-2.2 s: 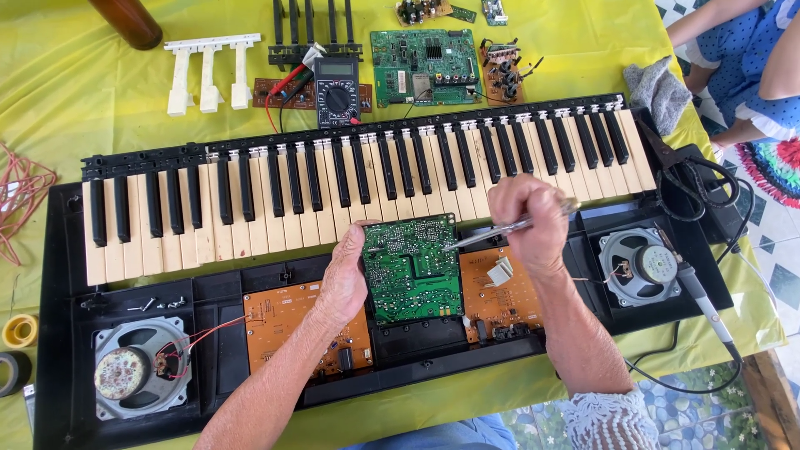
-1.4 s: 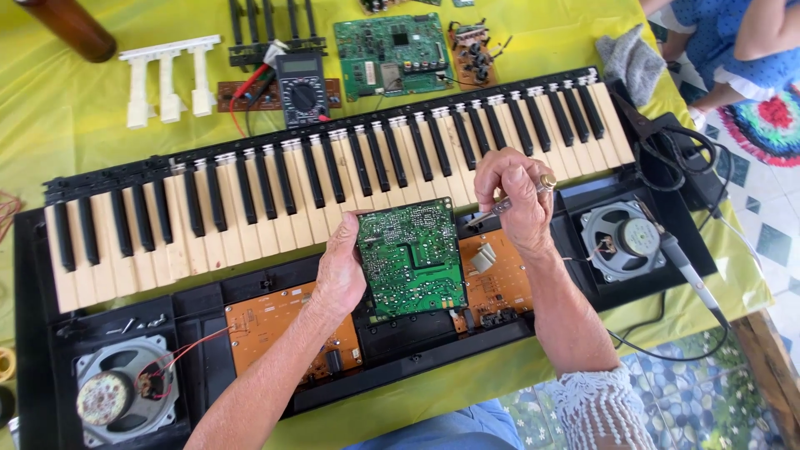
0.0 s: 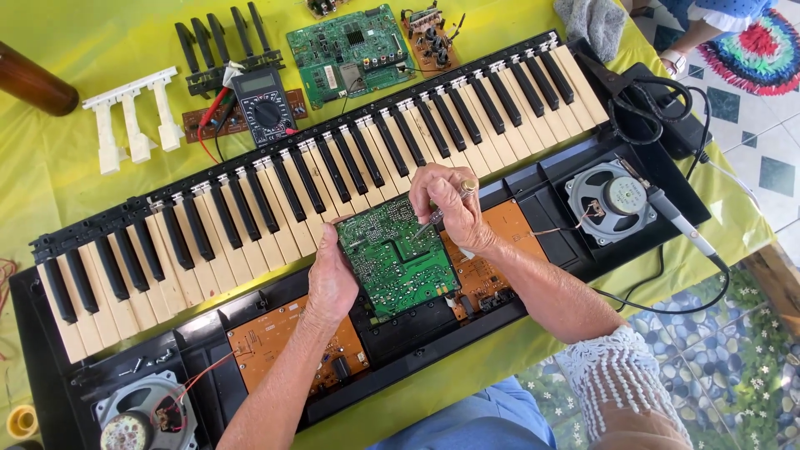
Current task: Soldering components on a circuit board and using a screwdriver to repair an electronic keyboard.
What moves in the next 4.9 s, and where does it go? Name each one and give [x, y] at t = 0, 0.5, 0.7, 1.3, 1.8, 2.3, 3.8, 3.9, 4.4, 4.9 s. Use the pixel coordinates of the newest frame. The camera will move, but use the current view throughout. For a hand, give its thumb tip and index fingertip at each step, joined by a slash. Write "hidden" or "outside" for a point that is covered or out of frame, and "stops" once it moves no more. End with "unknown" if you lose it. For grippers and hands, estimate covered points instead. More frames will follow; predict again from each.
slim tester screwdriver with brass cap: [441, 214] [439, 215] [438, 216] [440, 212] [436, 217] [430, 223] [417, 222] [416, 222] [413, 227] [428, 222]
right hand: [427, 179]/[421, 216] [423, 182]/[418, 220] [421, 183]/[417, 222] [428, 178]/[421, 216] [417, 187]/[415, 224] [406, 201]/[409, 235] [412, 197]/[395, 219] [410, 199]/[395, 222] [403, 209]/[392, 232] [415, 197]/[406, 226]

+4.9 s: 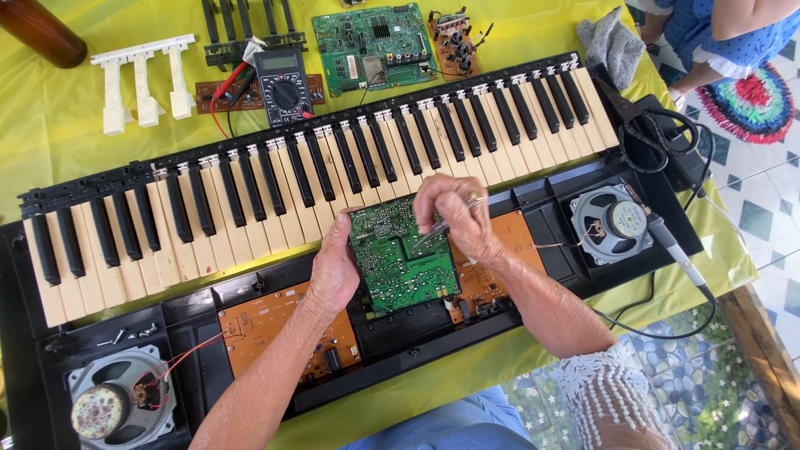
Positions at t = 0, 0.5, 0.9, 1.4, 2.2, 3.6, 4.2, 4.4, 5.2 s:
green and tan power circuit board: [402, 254] [403, 263] [401, 280] [354, 309] [376, 250] [378, 266] [384, 284] [387, 286] [389, 288]
slim tester screwdriver with brass cap: [449, 221] [461, 186] [419, 225] [388, 243] [407, 188] [416, 209] [417, 224] stops
left hand: [344, 216]/[345, 207] [341, 218]/[370, 210] [339, 214]/[370, 218] [344, 218]/[375, 234] [341, 217]/[362, 216] [318, 237]/[327, 228] [332, 250]/[334, 233] [331, 260]/[340, 239] [333, 258]/[345, 248]
right hand: [441, 195]/[424, 224] [437, 178]/[413, 179] [390, 245]/[362, 228] [357, 267]/[347, 264] [380, 205]/[390, 206] [393, 215]/[392, 201] [396, 233]/[401, 224] stops

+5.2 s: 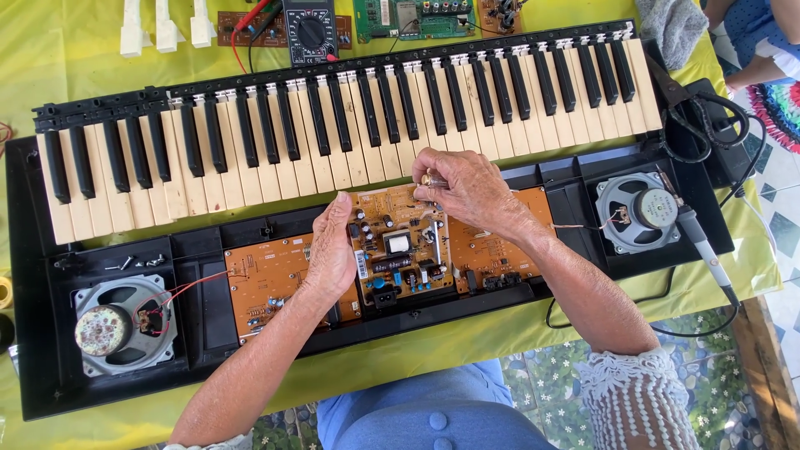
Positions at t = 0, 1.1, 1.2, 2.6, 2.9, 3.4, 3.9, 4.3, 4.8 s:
slim tester screwdriver with brass cap: [434, 181] [431, 166] [430, 165] [430, 185] [431, 183] [434, 182] [434, 183] [432, 185] [429, 188]
left hand: [343, 209]/[356, 201] [342, 184]/[347, 184] [341, 184]/[345, 184] [373, 208]/[377, 189] [372, 209]/[377, 188] [378, 210]/[379, 188] [374, 209]/[376, 187] stops

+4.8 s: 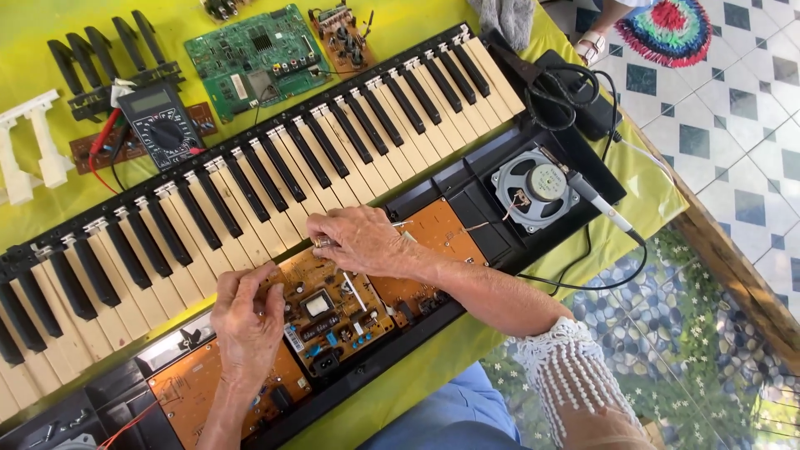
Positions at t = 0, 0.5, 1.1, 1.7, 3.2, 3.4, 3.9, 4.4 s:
slim tester screwdriver with brass cap: [326, 241] [328, 250] [335, 249] [335, 250] [337, 253] [334, 255] [335, 255] [352, 247]
left hand: [274, 285]/[269, 267] [273, 283]/[268, 266] [263, 285]/[266, 271] [248, 301]/[263, 279] [260, 301]/[266, 280] [262, 301]/[265, 281] [270, 301]/[267, 282] [268, 300]/[269, 285]
right hand: [315, 252]/[322, 235] [327, 256]/[323, 233] [329, 265]/[324, 243] [330, 263]/[319, 244] [331, 265]/[319, 245] [339, 262]/[320, 243] [345, 257]/[317, 245] [364, 249]/[358, 242]

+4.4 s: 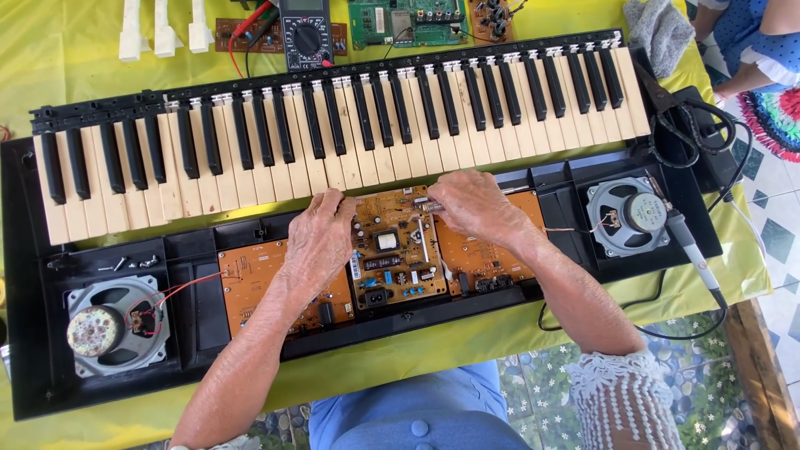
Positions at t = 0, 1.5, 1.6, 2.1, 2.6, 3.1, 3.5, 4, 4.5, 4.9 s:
left hand: [345, 223]/[352, 210] [336, 221]/[352, 209] [336, 221]/[352, 208] [333, 221]/[349, 213] [338, 221]/[349, 209] [354, 223]/[354, 205] [373, 229]/[358, 207] [373, 227]/[359, 207] [368, 219]/[356, 198] [418, 252]/[417, 222]
right hand: [442, 212]/[438, 204] [444, 208]/[427, 187] [443, 204]/[426, 187] [432, 206]/[415, 187] [434, 212]/[419, 192] [437, 218]/[428, 190] [432, 234]/[430, 196] [434, 233]/[430, 194] [436, 228]/[434, 189] [438, 224]/[433, 188]

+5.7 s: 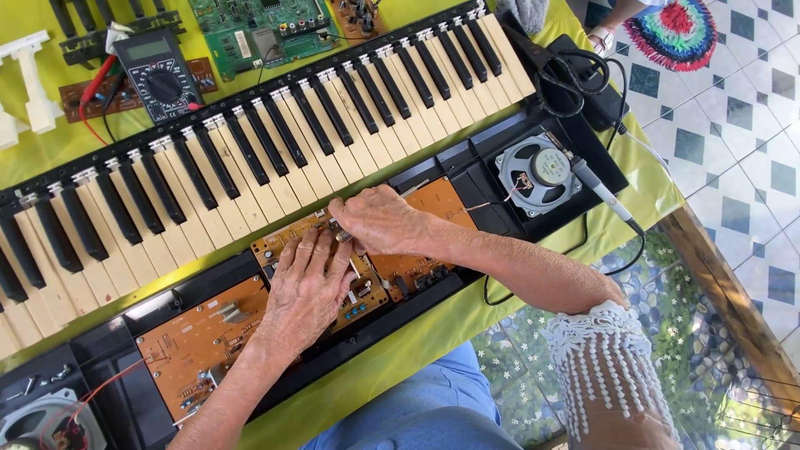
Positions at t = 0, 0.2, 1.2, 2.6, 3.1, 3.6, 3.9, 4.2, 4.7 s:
slim tester screwdriver with brass cap: [342, 234] [344, 238] [338, 242] [339, 242] [338, 242] [335, 243] [338, 244] [339, 246] [347, 260]
right hand: [358, 243]/[341, 205] [359, 246]/[341, 205] [358, 241]/[337, 202] [362, 242]/[338, 200] [361, 241]/[336, 200] [359, 237]/[335, 201] [358, 239]/[335, 199] [362, 237]/[337, 202] [360, 271]/[328, 217]

